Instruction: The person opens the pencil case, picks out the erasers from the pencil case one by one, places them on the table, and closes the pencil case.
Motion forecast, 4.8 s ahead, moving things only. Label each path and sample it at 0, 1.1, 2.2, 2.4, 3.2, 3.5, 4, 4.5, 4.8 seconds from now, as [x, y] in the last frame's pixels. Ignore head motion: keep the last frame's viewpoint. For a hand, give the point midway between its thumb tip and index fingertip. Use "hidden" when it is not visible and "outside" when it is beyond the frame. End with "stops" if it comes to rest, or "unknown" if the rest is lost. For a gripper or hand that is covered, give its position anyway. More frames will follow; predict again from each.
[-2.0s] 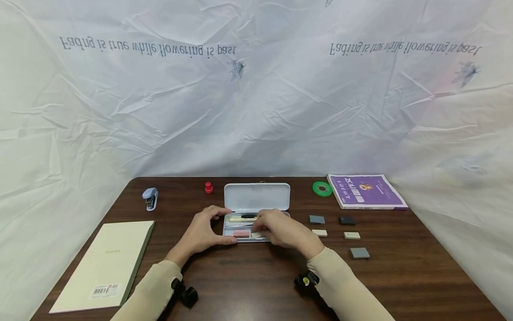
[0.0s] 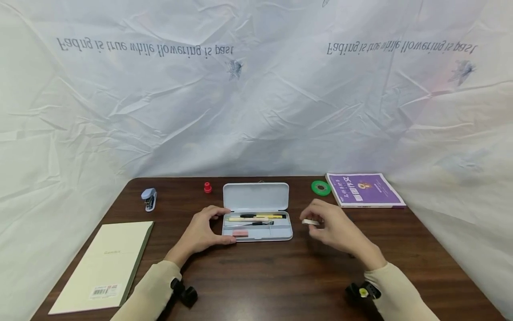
white eraser: [310, 222] [365, 267] [368, 271] stops
right hand: [309, 225] [369, 272] [366, 262] [364, 244] [289, 203] [262, 202] [240, 224] [235, 239] [235, 239]

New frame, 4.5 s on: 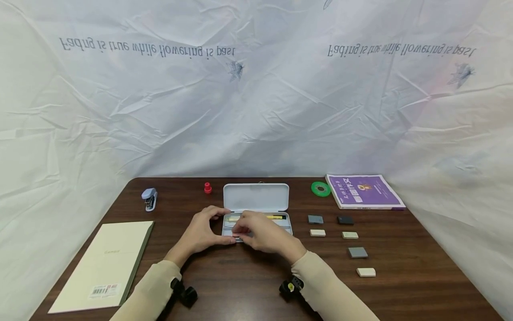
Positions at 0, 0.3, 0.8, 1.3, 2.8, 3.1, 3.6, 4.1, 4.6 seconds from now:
salmon pink eraser: [240, 234] [240, 234] [244, 224] [276, 204] [325, 253] stops
right hand: [235, 239] [235, 239] [242, 227] [275, 209] [325, 259] [324, 258] [316, 223] [287, 209] [256, 206]

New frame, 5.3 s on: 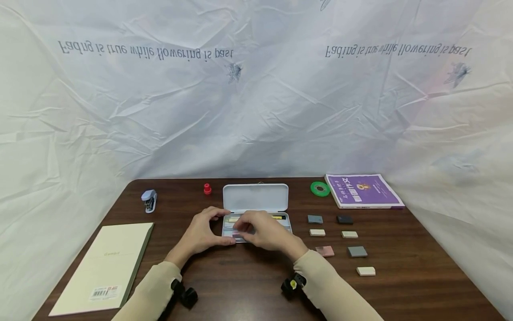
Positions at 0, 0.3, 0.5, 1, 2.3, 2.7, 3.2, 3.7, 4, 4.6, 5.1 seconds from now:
purplish pink eraser: [240, 236] [239, 236] [240, 236] [241, 230] [330, 242] [331, 265] [333, 272] stops
right hand: [237, 234] [236, 236] [237, 236] [240, 231] [334, 248] [334, 272] [333, 280] [333, 244] [319, 214] [289, 208] [289, 213]

